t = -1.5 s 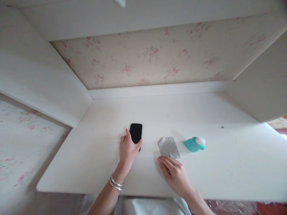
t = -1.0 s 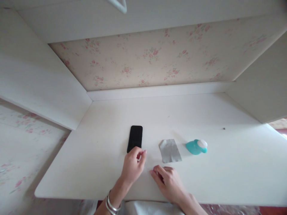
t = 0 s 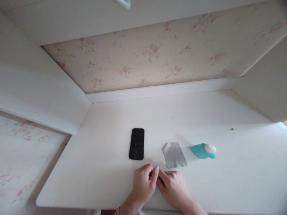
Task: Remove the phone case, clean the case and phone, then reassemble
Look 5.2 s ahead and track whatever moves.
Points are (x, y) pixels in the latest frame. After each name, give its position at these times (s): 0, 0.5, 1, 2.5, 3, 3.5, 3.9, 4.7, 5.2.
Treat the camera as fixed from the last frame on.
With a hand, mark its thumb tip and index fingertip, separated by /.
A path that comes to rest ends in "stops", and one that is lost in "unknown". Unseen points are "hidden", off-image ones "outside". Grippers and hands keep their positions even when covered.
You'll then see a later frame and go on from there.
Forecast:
black smartphone: (137, 144) (137, 144) (138, 144) (160, 160) (160, 161) (157, 160) (157, 153) (157, 159) (160, 158)
black phone case with white crosses: (137, 145) (137, 145) (138, 144) (160, 159) (160, 160) (156, 159) (156, 152) (152, 157) (157, 154)
left hand: (156, 167)/(151, 179) (142, 157)/(140, 162) (144, 153)/(133, 141) (145, 174)/(151, 166) (147, 175)/(152, 167) (143, 172)/(148, 166) (154, 175)/(158, 168) (160, 186)/(158, 193) (151, 174)/(151, 162)
right hand: (157, 176)/(157, 180) (154, 174)/(160, 183) (155, 174)/(160, 183) (169, 146)/(164, 142) (170, 145)/(163, 146) (168, 145)/(163, 146) (171, 143)/(166, 143) (164, 145)/(164, 147) (154, 163)/(153, 147)

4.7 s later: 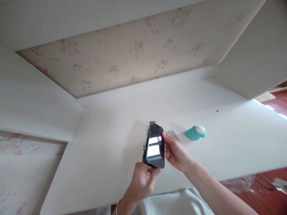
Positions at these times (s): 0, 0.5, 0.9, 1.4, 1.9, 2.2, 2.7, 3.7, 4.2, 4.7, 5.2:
black smartphone: (155, 146) (158, 144) (157, 148) (156, 135) (152, 127) (149, 123) stops
black phone case with white crosses: (152, 147) (155, 144) (149, 138) (129, 135) (136, 135) stops
left hand: (161, 170)/(161, 177) (153, 162)/(151, 152) (142, 150)/(140, 148) (135, 144)/(131, 142) (145, 153)/(145, 150) (149, 158)/(148, 154) (150, 159)/(149, 154) (150, 159)/(149, 154) (154, 162)/(155, 160) (173, 163)/(178, 162) (172, 160)/(176, 154)
right hand: (161, 134)/(160, 135) (153, 150)/(151, 137) (155, 155)/(151, 143) (150, 143)/(157, 128) (149, 136)/(155, 125) (148, 130)/(153, 121) (146, 130)/(150, 119) (148, 132)/(151, 119) (146, 131)/(151, 122) stops

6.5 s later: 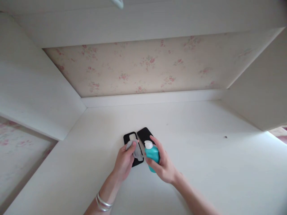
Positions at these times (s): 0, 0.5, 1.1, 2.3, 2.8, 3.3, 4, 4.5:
gray cleaning cloth: (136, 150) (139, 152) (139, 159) (141, 147) (145, 153) (147, 155) (136, 158) (134, 166)
teal spray bottle: (152, 157) (153, 166) (161, 159) (157, 163) (184, 138) (184, 141) stops
left hand: (135, 141)/(138, 141) (134, 142)/(140, 145) (139, 145)/(138, 151) (134, 144)/(141, 142) (137, 147)/(142, 146) (140, 148)/(146, 148) (127, 143)/(127, 142) (127, 144)/(127, 143)
right hand: (148, 159)/(149, 137) (148, 167)/(147, 145) (157, 159)/(156, 139) (152, 162)/(155, 140) (180, 136)/(187, 125) (155, 153)/(153, 144) (139, 167)/(136, 166) (138, 171)/(130, 171)

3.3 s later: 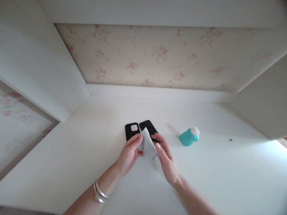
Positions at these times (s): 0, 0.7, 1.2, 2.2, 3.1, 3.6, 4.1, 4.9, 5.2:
black phone case with white crosses: (132, 133) (132, 133) (132, 133) (145, 138) (143, 140) (139, 139) (148, 149) (143, 140) (145, 140)
gray cleaning cloth: (148, 146) (136, 148) (133, 156) (140, 152) (138, 152) (145, 144) (157, 135) (140, 147) (142, 148)
left hand: (143, 137)/(149, 138) (130, 130)/(130, 130) (130, 131)/(130, 131) (138, 135)/(153, 141) (135, 134)/(150, 144) (131, 133)/(146, 132) (143, 140)/(150, 133) (135, 135)/(149, 142) (136, 135)/(152, 143)
right hand: (158, 144)/(156, 135) (139, 156)/(136, 155) (137, 160)/(129, 160) (143, 161)/(138, 148) (138, 172)/(134, 167) (143, 157)/(142, 153) (155, 145)/(154, 134) (137, 175)/(132, 153) (140, 170)/(134, 153)

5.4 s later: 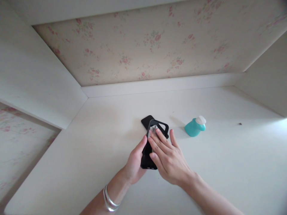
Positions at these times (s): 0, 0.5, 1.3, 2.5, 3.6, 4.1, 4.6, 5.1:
black phone case with white crosses: (152, 145) (149, 139) (139, 137) (136, 135) (152, 146) (134, 137) (147, 144) (156, 157)
gray cleaning cloth: (153, 131) (147, 142) (150, 146) (151, 138) (161, 135) (149, 141) (161, 139) (167, 130)
left hand: (147, 136)/(159, 135) (141, 134)/(156, 140) (132, 128)/(140, 127) (135, 130)/(127, 125) (156, 145)/(146, 131) (135, 132)/(124, 126) (152, 141)/(143, 130) (160, 153)/(157, 138)
right hand: (153, 153)/(146, 136) (146, 167)/(139, 149) (157, 146)/(153, 142) (152, 148)/(147, 146) (162, 149)/(160, 132) (152, 162)/(148, 141) (154, 154)/(150, 141) (167, 141)/(162, 142)

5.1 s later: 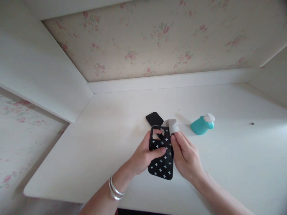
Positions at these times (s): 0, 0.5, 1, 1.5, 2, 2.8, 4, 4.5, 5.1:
black phone case with white crosses: (161, 152) (159, 154) (158, 158) (156, 148) (157, 157) (147, 142) (145, 138) (138, 138) (152, 147)
gray cleaning cloth: (173, 127) (170, 127) (164, 132) (168, 126) (161, 131) (141, 155) (144, 149) (150, 143) (154, 141)
left hand: (166, 149)/(162, 134) (152, 133)/(165, 130) (160, 136)/(173, 141) (150, 131)/(158, 127) (158, 135)/(169, 141) (139, 123)/(156, 125) (131, 125)/(145, 124) (128, 123)/(141, 120) (143, 127)/(153, 121)
right hand: (173, 138)/(167, 138) (173, 136)/(165, 132) (166, 146)/(160, 143) (170, 138)/(162, 134) (166, 145)/(158, 135) (144, 183)/(140, 178) (151, 168)/(140, 160) (155, 157)/(146, 150) (156, 150)/(149, 135)

